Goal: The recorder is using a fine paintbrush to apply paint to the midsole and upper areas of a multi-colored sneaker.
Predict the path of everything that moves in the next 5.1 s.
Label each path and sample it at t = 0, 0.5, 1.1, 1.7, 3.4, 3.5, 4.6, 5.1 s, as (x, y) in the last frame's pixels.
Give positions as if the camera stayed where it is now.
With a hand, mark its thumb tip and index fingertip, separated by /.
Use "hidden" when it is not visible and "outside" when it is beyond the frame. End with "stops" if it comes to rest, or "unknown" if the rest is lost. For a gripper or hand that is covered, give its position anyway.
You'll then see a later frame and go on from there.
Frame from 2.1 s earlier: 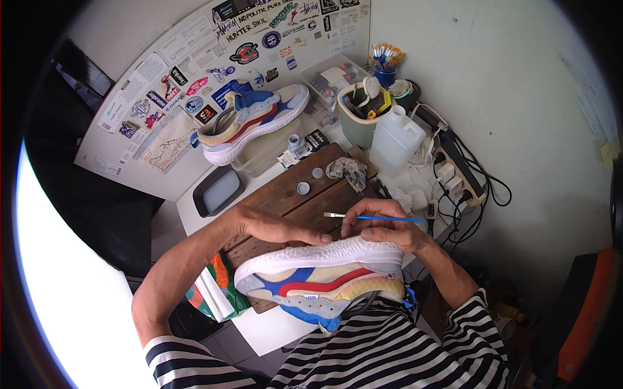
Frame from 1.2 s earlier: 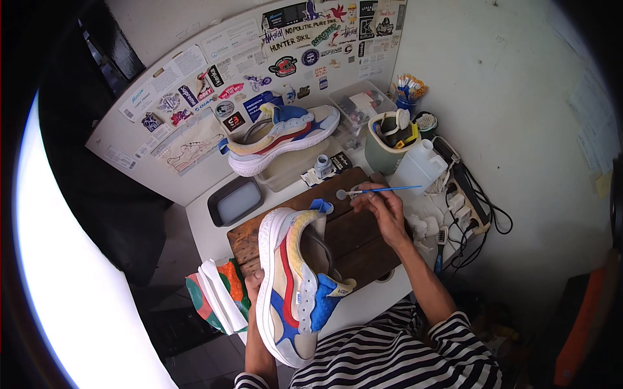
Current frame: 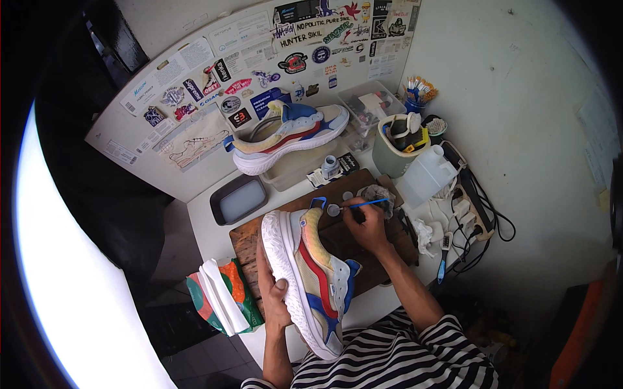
multi-colored sneaker: (306, 279) (331, 274) (345, 282) (346, 287) (352, 291) (351, 291) (348, 286) (349, 286)
blue-handled fine paintbrush: (363, 204) (432, 239) (427, 275) (433, 266) (434, 269) (434, 268) (428, 277) (426, 283)
left hand: (280, 281)/(262, 238) (299, 288)/(275, 224) (311, 296)/(300, 224) (316, 295)/(312, 230) (316, 296)/(311, 233) (318, 296)/(312, 232) (318, 290)/(300, 222) (320, 290)/(304, 221)
right hand: (346, 209)/(346, 205) (412, 240)/(414, 232) (394, 270)/(404, 259) (398, 263)/(406, 254) (394, 261)/(406, 256) (396, 260)/(407, 255) (388, 266)/(397, 257) (384, 273)/(392, 264)

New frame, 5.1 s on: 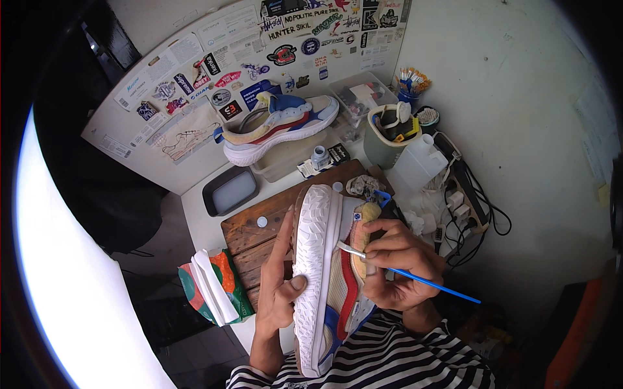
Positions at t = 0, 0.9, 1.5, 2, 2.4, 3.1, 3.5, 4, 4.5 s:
blue-handled fine paintbrush: (409, 274) (411, 271) (404, 285) (405, 284) (407, 284) (404, 288) (413, 278) (424, 248) (421, 256)
left hand: (302, 279)/(288, 211) (307, 286)/(280, 209) (311, 288)/(280, 209) (309, 290)/(278, 210) (311, 289)/(281, 209) (311, 289)/(281, 209) (311, 289)/(281, 211) (298, 281)/(298, 218) (297, 284)/(296, 218)
right hand: (365, 263)/(373, 253) (369, 263)/(380, 252) (358, 271)/(369, 260) (364, 268)/(374, 261) (368, 266)/(378, 258) (365, 270)/(374, 262) (373, 265)/(383, 257) (385, 241)/(395, 233) (381, 244)/(388, 235)

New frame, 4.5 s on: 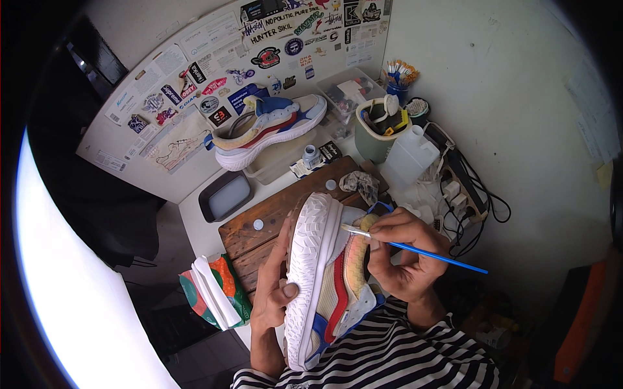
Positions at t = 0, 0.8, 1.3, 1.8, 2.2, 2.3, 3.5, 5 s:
blue-handled fine paintbrush: (414, 249) (416, 247) (413, 254) (411, 263) (416, 251) (416, 250) (413, 251) (409, 262)
left hand: (292, 284)/(289, 218) (290, 283)/(287, 217) (294, 280)/(288, 217) (295, 278)/(287, 215) (292, 287)/(295, 222) (293, 286)/(295, 222) (297, 287)/(293, 218) (298, 282)/(277, 210)
right hand: (373, 239)/(378, 230) (377, 236)/(381, 229) (374, 243)/(377, 237) (369, 257)/(375, 251) (378, 238)/(382, 232) (379, 237)/(382, 231) (378, 238)/(379, 233) (368, 255)/(370, 246)

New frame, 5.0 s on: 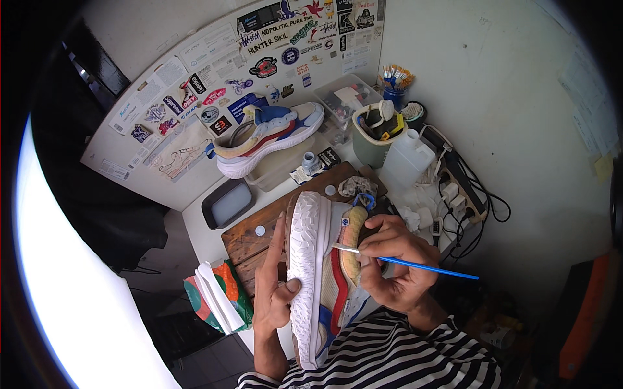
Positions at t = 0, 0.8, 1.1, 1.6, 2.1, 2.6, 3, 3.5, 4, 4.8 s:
multi-colored sneaker: (325, 276) (325, 276) (325, 275) (325, 291) stops
blue-handled fine paintbrush: (405, 263) (403, 267) (401, 270) (428, 229) (422, 242) (420, 242) (419, 245) (419, 242) (418, 239) (425, 223)
left hand: (299, 285)/(278, 216) (301, 294)/(279, 216) (302, 290)/(279, 218) (296, 290)/(310, 232) (300, 296)/(308, 230) (304, 298)/(310, 226) (306, 300)/(312, 228) stops
right hand: (365, 257)/(367, 248) (359, 259)/(365, 252) (358, 261)/(364, 253) (401, 243)/(404, 232) (389, 260)/(393, 248) (388, 256)/(392, 248) (385, 260)/(391, 252) (386, 258)/(389, 248) (384, 261)/(389, 250) (395, 238)/(399, 231)

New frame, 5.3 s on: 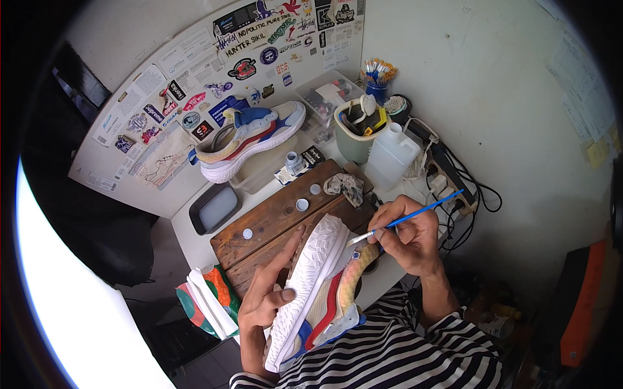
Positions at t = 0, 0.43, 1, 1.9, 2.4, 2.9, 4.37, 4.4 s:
blue-handled fine paintbrush: (405, 219) (402, 234) (399, 239) (416, 236) stops
left hand: (289, 304)/(294, 231) (289, 304)/(292, 231) (292, 302)/(289, 226) (286, 314)/(297, 244) (288, 310)/(296, 244) (288, 311)/(295, 246) (287, 309)/(290, 243) (287, 310)/(289, 244)
right hand: (376, 234)/(379, 227) (374, 251)/(376, 243) (366, 260)/(368, 251) (388, 257)/(390, 244) (379, 261)/(382, 251) (379, 260)/(382, 249) (386, 250)/(389, 243) (386, 252)/(388, 245)

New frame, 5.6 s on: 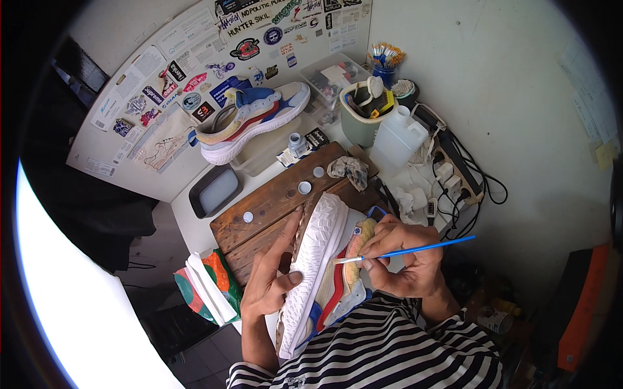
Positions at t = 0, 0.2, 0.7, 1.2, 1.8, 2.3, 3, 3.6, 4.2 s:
multi-colored sneaker: (324, 274) (324, 275) (323, 275) (322, 276) (285, 281) (283, 277) (301, 273) (309, 287) (299, 287)
blue-handled fine paintbrush: (405, 251) (403, 252) (400, 251) (405, 245) (356, 182) (335, 176) (372, 203) (416, 207) (382, 185)
left hand: (297, 286)/(291, 213) (298, 286)/(291, 211) (299, 285)/(290, 211) (297, 284)/(290, 214) (250, 275)/(249, 237) (261, 284)/(242, 232) (280, 287)/(262, 225) (269, 309)/(284, 247) (254, 311)/(265, 265)
right hand: (365, 262)/(372, 257) (362, 264)/(369, 258) (358, 265)/(363, 257) (366, 257)/(371, 249) (338, 190)/(337, 185) (318, 184)/(320, 180) (355, 208)/(355, 201) (408, 217)/(403, 204) (362, 190)/(359, 183)

